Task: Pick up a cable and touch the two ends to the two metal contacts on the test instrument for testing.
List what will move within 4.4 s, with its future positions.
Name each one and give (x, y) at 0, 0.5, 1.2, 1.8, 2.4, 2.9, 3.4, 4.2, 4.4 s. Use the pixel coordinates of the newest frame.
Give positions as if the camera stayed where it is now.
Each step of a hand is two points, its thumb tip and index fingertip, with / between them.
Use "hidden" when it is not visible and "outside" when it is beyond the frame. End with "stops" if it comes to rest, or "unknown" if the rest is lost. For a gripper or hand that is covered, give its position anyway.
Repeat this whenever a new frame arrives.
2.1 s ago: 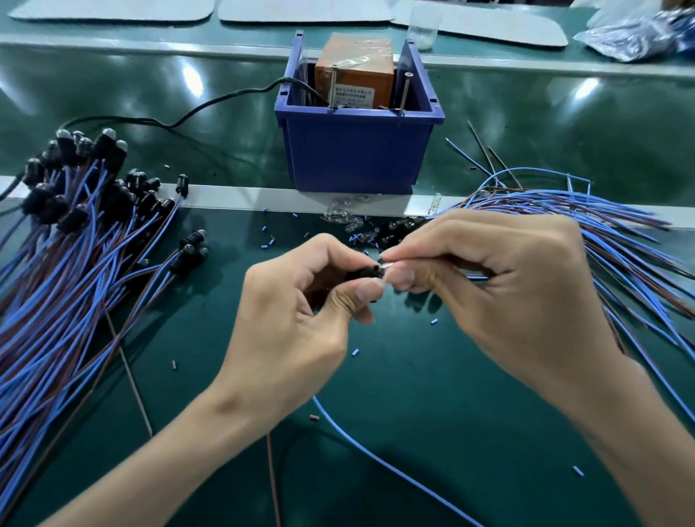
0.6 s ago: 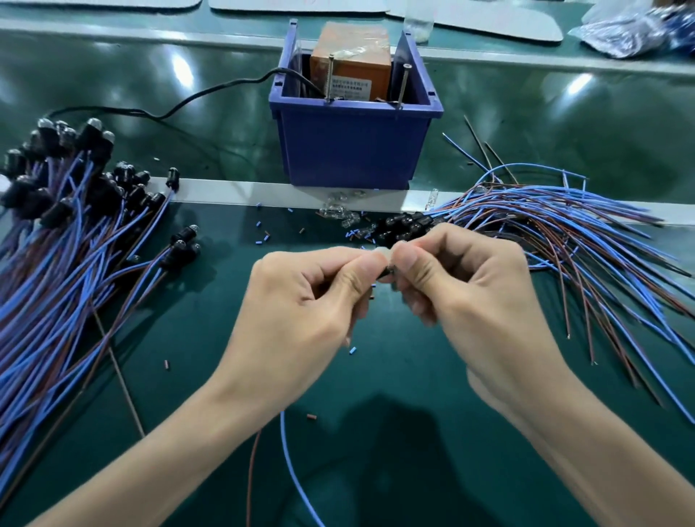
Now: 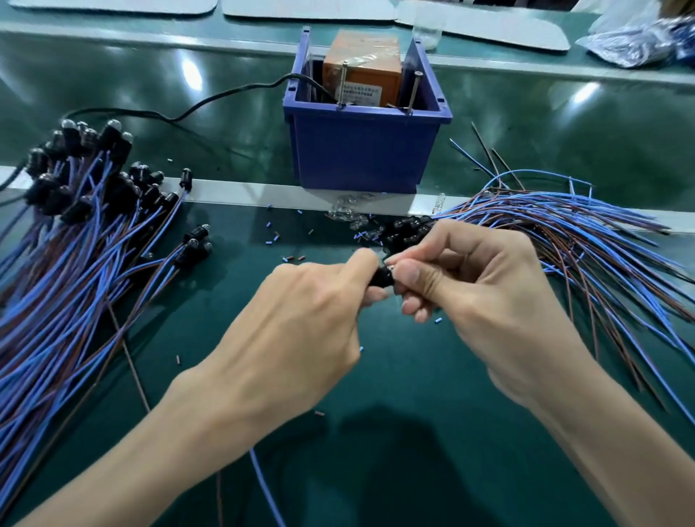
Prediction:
blue and brown cable with black socket: (253, 454) (270, 416) (217, 471) (265, 401) (248, 454) (266, 407) (232, 446) (231, 425) (248, 378)
small clear bulb: (391, 267) (406, 234) (393, 263) (418, 237) (402, 261) (397, 258) hidden hidden hidden
left hand: (355, 289)/(360, 298) (404, 239)/(381, 287) (381, 274)/(361, 295) (384, 245)/(355, 294) (408, 264)/(383, 310) (396, 263)/(383, 320) (403, 256)/(403, 306) (405, 263)/(407, 308) (413, 305)/(412, 290)
right hand: (387, 266)/(400, 280) (415, 225)/(413, 241) (386, 244)/(401, 276) (422, 227)/(428, 223) (401, 252)/(406, 266) (399, 251)/(412, 271) (388, 247)/(405, 267) (391, 254)/(392, 265) (369, 297)/(352, 250)

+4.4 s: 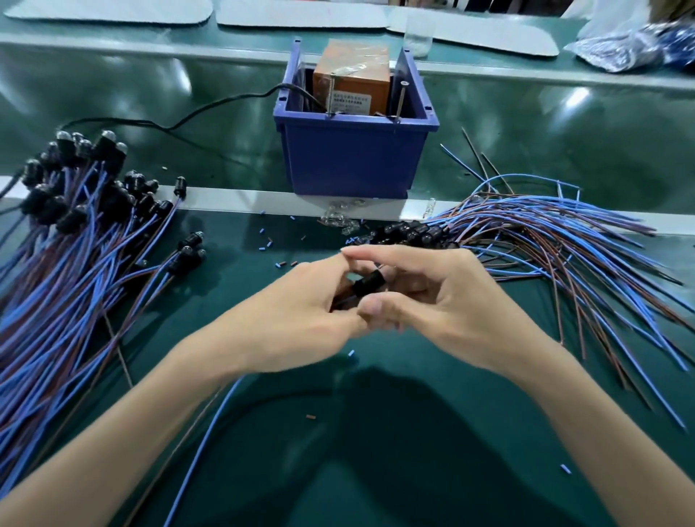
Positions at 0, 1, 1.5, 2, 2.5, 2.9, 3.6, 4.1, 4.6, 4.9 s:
blue and brown cable with black socket: (238, 382) (401, 266) (407, 299) (400, 283) (393, 264) (384, 229) (399, 227) (408, 221) (413, 224) (478, 167)
small clear bulb: hidden (606, 166) (465, 103) (446, 122) (485, 118) (475, 100) (484, 96) (489, 95) (490, 95) (610, 112)
left hand: (398, 308)/(399, 294) (170, 203)/(211, 190) (374, 166)/(415, 208) (365, 153)/(393, 180) (287, 123)/(306, 128) (302, 122)/(316, 132) (299, 133)/(317, 138) (299, 131)/(316, 137) (312, 136)/(330, 146) (367, 138)/(381, 135)
right hand: (356, 302)/(340, 257) (532, 166)/(509, 150) (379, 146)/(375, 162) (369, 152)/(368, 161) (426, 134)/(428, 138) (427, 135)/(416, 121) (431, 137)/(417, 123) (433, 137)/(419, 125) (434, 128)/(416, 131) (556, 108)/(524, 138)

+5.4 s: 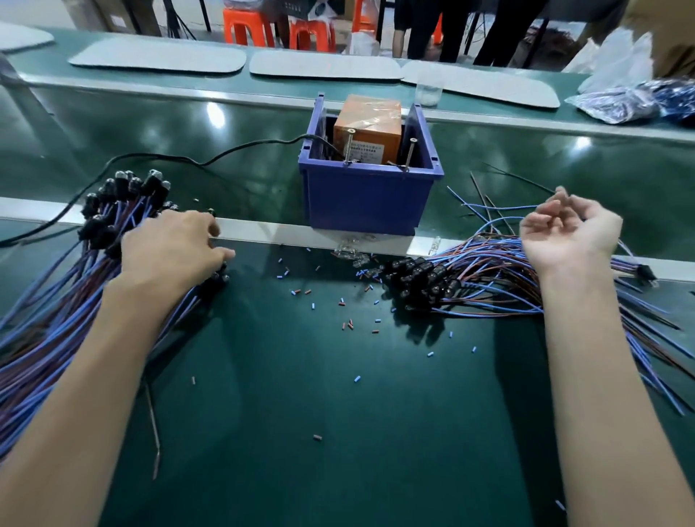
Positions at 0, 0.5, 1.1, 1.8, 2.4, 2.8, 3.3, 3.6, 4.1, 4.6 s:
blue and brown cable with black socket: hidden (97, 303) (238, 247) (395, 301) (401, 337) (407, 307) (413, 306) (399, 292) (408, 276) (405, 279)
left hand: (229, 244)/(216, 225) (159, 180)/(148, 178) (366, 217)/(365, 202) (277, 193)/(301, 222) (361, 232)/(392, 252) (362, 193)/(395, 202) (369, 161)/(395, 170) (326, 170)/(334, 147) (320, 172)/(332, 170) (322, 177)/(337, 172)
right hand: (555, 198)/(559, 190) (501, 175)/(495, 164) (373, 156)/(356, 177) (439, 164)/(437, 181) (363, 214)/(370, 215) (414, 164)/(394, 192) (394, 201)/(393, 204) (433, 173)/(432, 169) (447, 184)/(438, 169) (435, 183)/(422, 175)

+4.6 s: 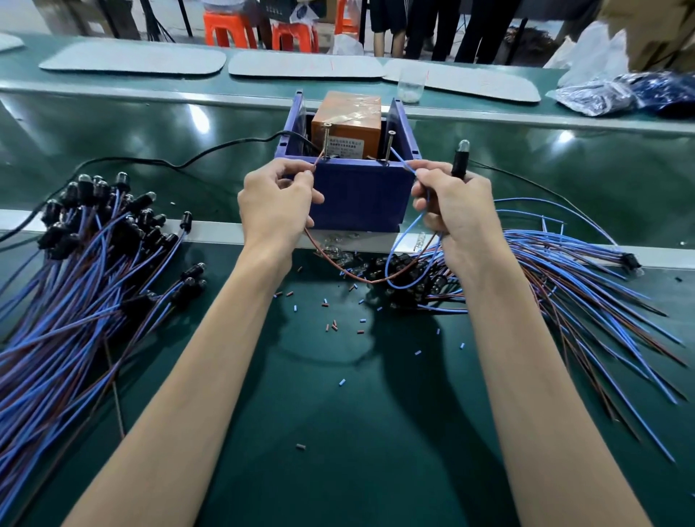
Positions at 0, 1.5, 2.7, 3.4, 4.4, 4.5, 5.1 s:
blue and brown cable with black socket: (391, 276) (389, 265) (417, 229) (535, 258) hidden hidden hidden
blue and brown cable with black socket: hidden hidden hidden (113, 368) (245, 310) (260, 299) (341, 261)
left hand: (301, 172)/(317, 167) (299, 175)/(315, 172) (286, 152)/(299, 146) (208, 290)/(192, 269) (344, 172)/(317, 149) (346, 176)/(334, 162) (243, 218)/(275, 212)
right hand: (418, 175)/(404, 167) (420, 177)/(409, 169) (532, 133)/(480, 184) (457, 237)/(455, 233) (335, 253)/(315, 203) (309, 231)/(297, 220) (399, 182)/(394, 209)

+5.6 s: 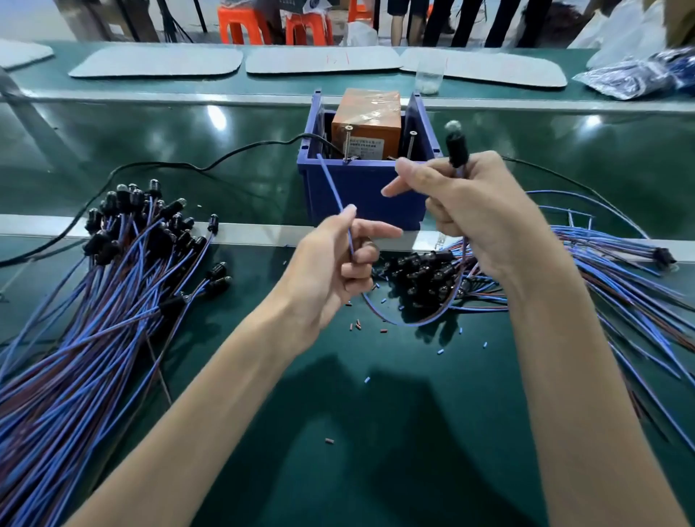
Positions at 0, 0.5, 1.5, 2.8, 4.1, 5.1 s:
blue and brown cable with black socket: (410, 324) (410, 338) (430, 336) (403, 333) (395, 307) (432, 251)
left hand: (355, 209)/(399, 236) (390, 271)/(409, 268) (412, 268)/(412, 246) (385, 237)/(395, 253) (372, 164)/(383, 184) (324, 181)/(341, 168)
right hand: (393, 162)/(387, 193) (369, 184)/(369, 184) (378, 225)/(383, 223) (394, 218)/(399, 231) (366, 204)/(367, 204) (441, 175)/(429, 150)

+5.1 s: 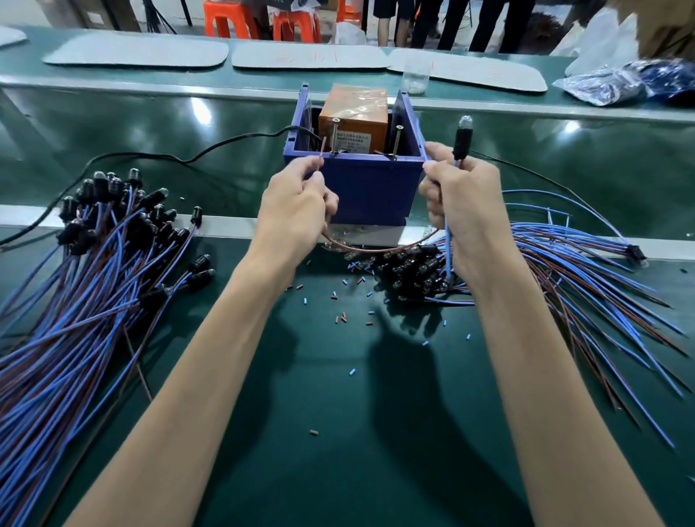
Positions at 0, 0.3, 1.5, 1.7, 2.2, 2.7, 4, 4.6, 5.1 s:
blue and brown cable with black socket: (418, 243) (425, 236) (422, 232) (423, 232) (421, 230) (420, 231) (420, 238) (420, 227) (419, 222)
left hand: (311, 173)/(328, 160) (303, 168)/(304, 172) (302, 179)/(317, 166) (304, 178)/(319, 166) (300, 178)/(321, 167) (300, 180)/(320, 170) (300, 179)/(318, 171) (295, 176)/(312, 169) (293, 174)/(308, 164)
right hand: (427, 169)/(415, 143) (435, 160)/(422, 150) (445, 170)/(425, 156) (445, 171)/(425, 158) (444, 179)/(422, 165) (446, 182)/(421, 169) (439, 190)/(417, 168) (449, 189)/(433, 166) (460, 185)/(449, 159)

